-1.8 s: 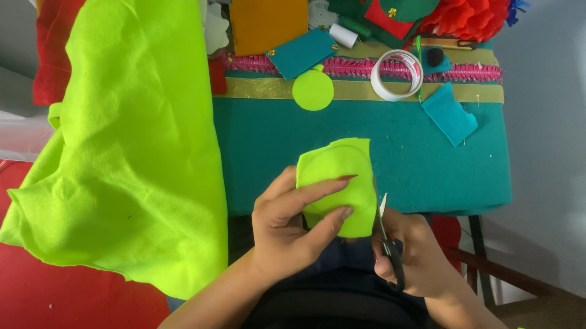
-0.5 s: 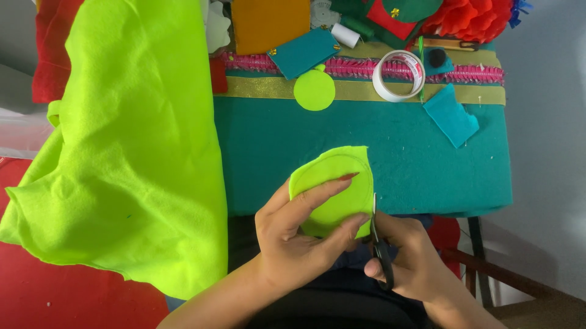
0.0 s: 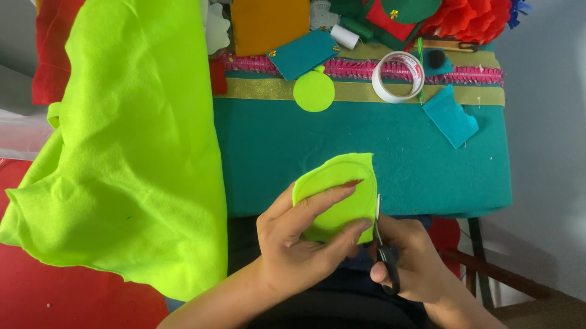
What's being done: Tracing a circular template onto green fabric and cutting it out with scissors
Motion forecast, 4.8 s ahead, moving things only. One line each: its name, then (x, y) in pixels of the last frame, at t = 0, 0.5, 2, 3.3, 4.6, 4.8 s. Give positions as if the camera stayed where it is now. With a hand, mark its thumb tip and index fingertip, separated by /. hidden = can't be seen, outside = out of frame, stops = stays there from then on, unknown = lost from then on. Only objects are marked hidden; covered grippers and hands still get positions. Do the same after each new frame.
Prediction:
small neon green felt piece with traced circle: (337, 198) (342, 205) (343, 211) (346, 219) stops
left hand: (366, 218)/(351, 188) (370, 227)/(356, 195) (369, 235)/(357, 205) (367, 239)/(360, 212) (362, 237)/(361, 211) (361, 237)/(360, 211)
right hand: (374, 266)/(358, 252) (379, 272)/(364, 257) (374, 271)/(361, 255) (381, 275)/(369, 259) stops

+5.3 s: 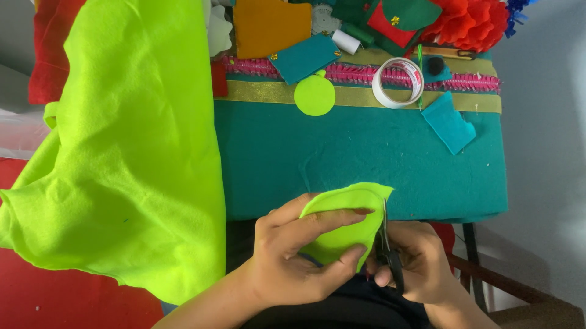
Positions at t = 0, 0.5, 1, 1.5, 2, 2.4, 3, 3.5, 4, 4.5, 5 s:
small neon green felt piece with traced circle: (346, 225) (349, 229) (346, 229) (338, 227) (342, 239) (341, 239) (346, 246) (339, 244) stops
left hand: (362, 243)/(362, 217) (360, 250)/(365, 225) (355, 252)/(362, 225) (360, 250)/(354, 224) (361, 251)/(361, 231) (359, 250)/(359, 231) (359, 257)/(366, 235) (353, 256)/(363, 236) (348, 262)/(366, 240) (348, 263)/(372, 234) (345, 262)/(369, 235)
right hand: (379, 278)/(372, 265) (391, 280)/(363, 260) (385, 277)/(372, 266) (375, 275)/(378, 272) (389, 282)/(374, 271) (384, 279)/(379, 273) (394, 286)/(380, 278) (387, 285)/(381, 274) (393, 286)/(382, 279) (394, 286)/(387, 282) (388, 285)/(381, 273)

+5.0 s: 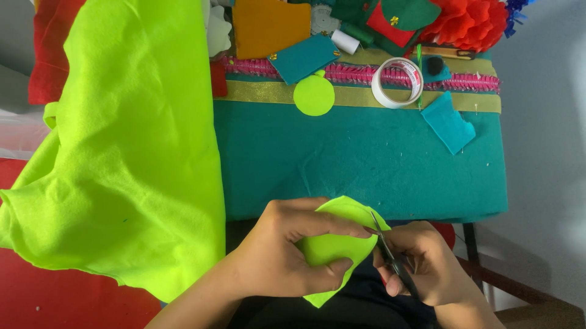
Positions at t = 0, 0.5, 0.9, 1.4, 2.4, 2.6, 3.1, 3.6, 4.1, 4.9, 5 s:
small neon green felt piece with traced circle: (337, 246) (335, 248) (331, 247) (336, 253) (332, 258) (335, 261) (331, 262) (329, 255) (342, 193) (328, 205) (328, 205)
black-handled scissors: (388, 257) (388, 258) (386, 258) (391, 263) (389, 262) (391, 268) (386, 265) (388, 262) (388, 232) (391, 246) (391, 246)
left hand: (344, 261)/(369, 234) (334, 260)/(367, 234) (331, 259)/(364, 238) (335, 267)/(368, 245) (332, 275)/(371, 250) (333, 281)/(372, 257) (328, 281)/(370, 258) (323, 276)/(365, 251) (271, 238)/(334, 182) (355, 213)/(367, 205) (355, 214)/(368, 206)
right hand: (387, 284)/(380, 272) (386, 289)/(383, 274) (386, 288)/(382, 274) (394, 290)/(379, 276) (383, 294)/(384, 280) (398, 295)/(382, 282) (390, 294)/(382, 280) (377, 289)/(385, 280) (377, 248)/(375, 257) (390, 271)/(373, 273) (388, 270)/(373, 273)

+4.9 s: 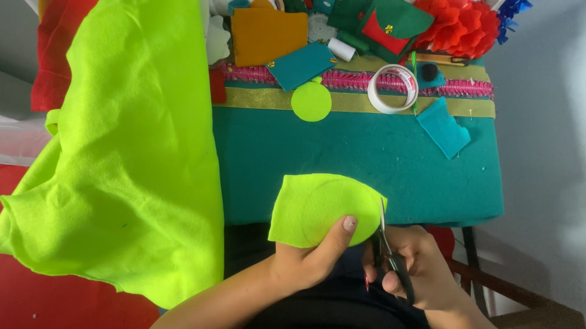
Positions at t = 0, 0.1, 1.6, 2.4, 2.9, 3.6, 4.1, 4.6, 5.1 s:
left hand: (352, 219)/(364, 210) (352, 219)/(364, 211) (356, 219)/(362, 206) (358, 221)/(363, 211) (360, 228)/(363, 219) (357, 226)/(360, 211) stops
right hand: (386, 276)/(370, 278) (384, 275)/(371, 278) (392, 280)/(378, 280) (389, 274)/(384, 277) (398, 277)/(377, 267) (391, 277)/(385, 276) (399, 277)/(380, 271) (393, 276)/(387, 277) (394, 277)/(386, 275)

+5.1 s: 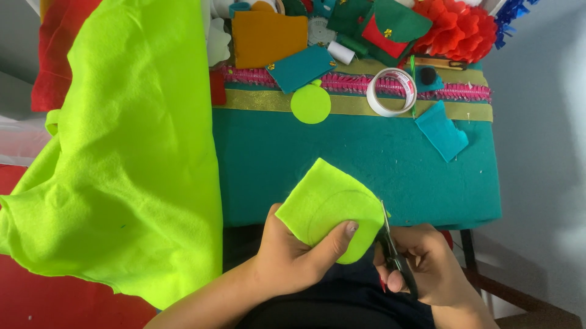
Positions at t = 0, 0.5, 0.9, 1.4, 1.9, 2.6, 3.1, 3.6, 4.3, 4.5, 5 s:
small neon green felt piece with traced circle: (331, 211) (335, 216) (334, 213) (337, 220) (335, 216) (340, 215) (339, 218) (340, 219) (344, 226) (346, 226) (342, 222)
black-handled scissors: (391, 249) (394, 254) (393, 254) (393, 261) (392, 258) (394, 258) (392, 259) (390, 258) (395, 266) (394, 264) (391, 260)
left hand: (353, 228)/(359, 214) (356, 234)/(360, 223) (351, 226)/(352, 222) (350, 236)/(349, 237) (348, 230)/(341, 235) (351, 225)/(337, 238) (350, 226)/(333, 241) (351, 228)/(335, 240) (354, 234)/(339, 247) (354, 234)/(332, 252) (360, 237)/(332, 250)
right hand: (392, 279)/(385, 277) (399, 282)/(385, 277) (394, 285)/(381, 271) (400, 289)/(378, 275) (395, 289)/(381, 277) (403, 290)/(379, 272) (393, 292)/(380, 273) (391, 291)/(383, 277) (407, 292)/(379, 276) (402, 288)/(378, 274) (394, 293)/(383, 277)

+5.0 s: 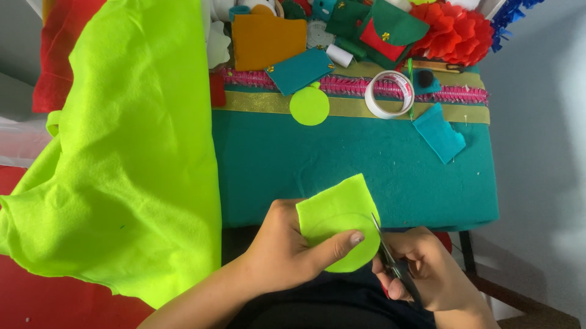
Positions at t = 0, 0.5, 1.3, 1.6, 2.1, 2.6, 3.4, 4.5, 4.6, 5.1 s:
small neon green felt piece with traced circle: (341, 222) (344, 227) (342, 227) (343, 228) (345, 231) (344, 230) (347, 237) (349, 244) stops
black-handled scissors: (389, 260) (393, 266) (390, 262) (389, 263) (394, 267) (392, 264) (391, 269) (392, 274) stops
left hand: (358, 237)/(330, 250) (357, 235)/(324, 250) (356, 234)/(329, 251) (356, 234)/(328, 251) (361, 240)/(334, 251) (360, 240)/(337, 249) (360, 241)/(330, 254) (361, 247)/(350, 254) stops
right hand: (392, 292)/(381, 277) (406, 291)/(379, 282) (393, 290)/(380, 280) (392, 292)/(384, 282) (407, 288)/(381, 282) (395, 292)/(385, 284) (403, 293)/(383, 285) (400, 297)/(382, 289) (403, 299)/(381, 289) (384, 299)/(384, 289)

